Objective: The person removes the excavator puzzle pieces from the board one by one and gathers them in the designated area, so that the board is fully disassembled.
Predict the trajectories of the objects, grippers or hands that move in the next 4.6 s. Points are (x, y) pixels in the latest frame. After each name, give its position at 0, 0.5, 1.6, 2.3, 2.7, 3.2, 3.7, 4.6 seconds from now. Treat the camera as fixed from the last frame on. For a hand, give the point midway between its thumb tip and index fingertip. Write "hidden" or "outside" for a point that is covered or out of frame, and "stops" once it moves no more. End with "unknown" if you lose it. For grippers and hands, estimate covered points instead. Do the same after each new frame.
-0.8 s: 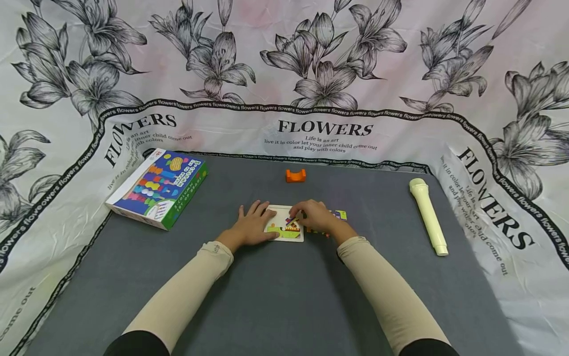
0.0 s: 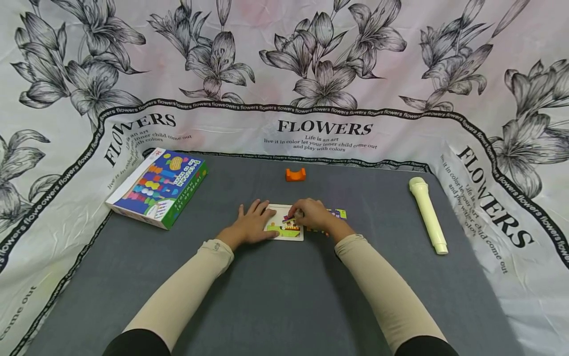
purple and orange puzzle piece: (290, 219) (323, 217) (335, 226) (341, 229) stops
right hand: (295, 219) (326, 219) (332, 223) (280, 221) (276, 227) stops

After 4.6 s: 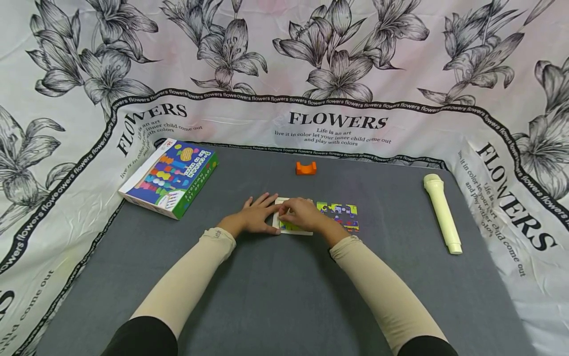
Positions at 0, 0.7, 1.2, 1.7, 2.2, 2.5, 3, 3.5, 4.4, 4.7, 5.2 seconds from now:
light green corner puzzle piece: (282, 222) (282, 219) (281, 218) (305, 219) (323, 232) (322, 235) hidden hidden hidden hidden (322, 237)
green edge puzzle piece with excavator tracks: (292, 226) (292, 226) (292, 226) (292, 226) (292, 226) (292, 226) (292, 226) (291, 226) (289, 222) (290, 221) (322, 226)
right hand: (284, 217) (283, 220) (282, 219) (304, 220) (321, 235) (321, 237) (315, 232) (295, 225) (292, 221) (293, 221) (324, 226)

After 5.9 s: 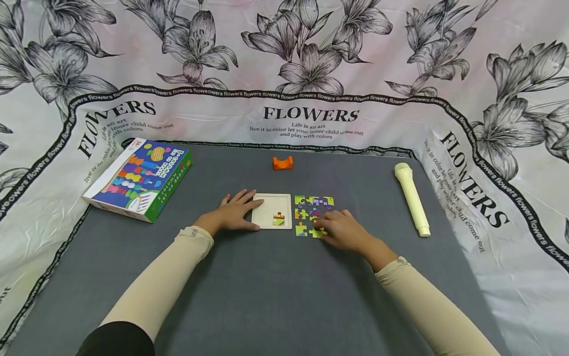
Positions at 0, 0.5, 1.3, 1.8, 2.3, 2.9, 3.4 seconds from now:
green corner puzzle piece with red detail: (278, 220) (278, 220) (277, 220) (277, 220) (277, 220) (284, 220) (320, 226)
right hand: (321, 231) (316, 228) (281, 221) (281, 220) (281, 219) (288, 219) (323, 226)

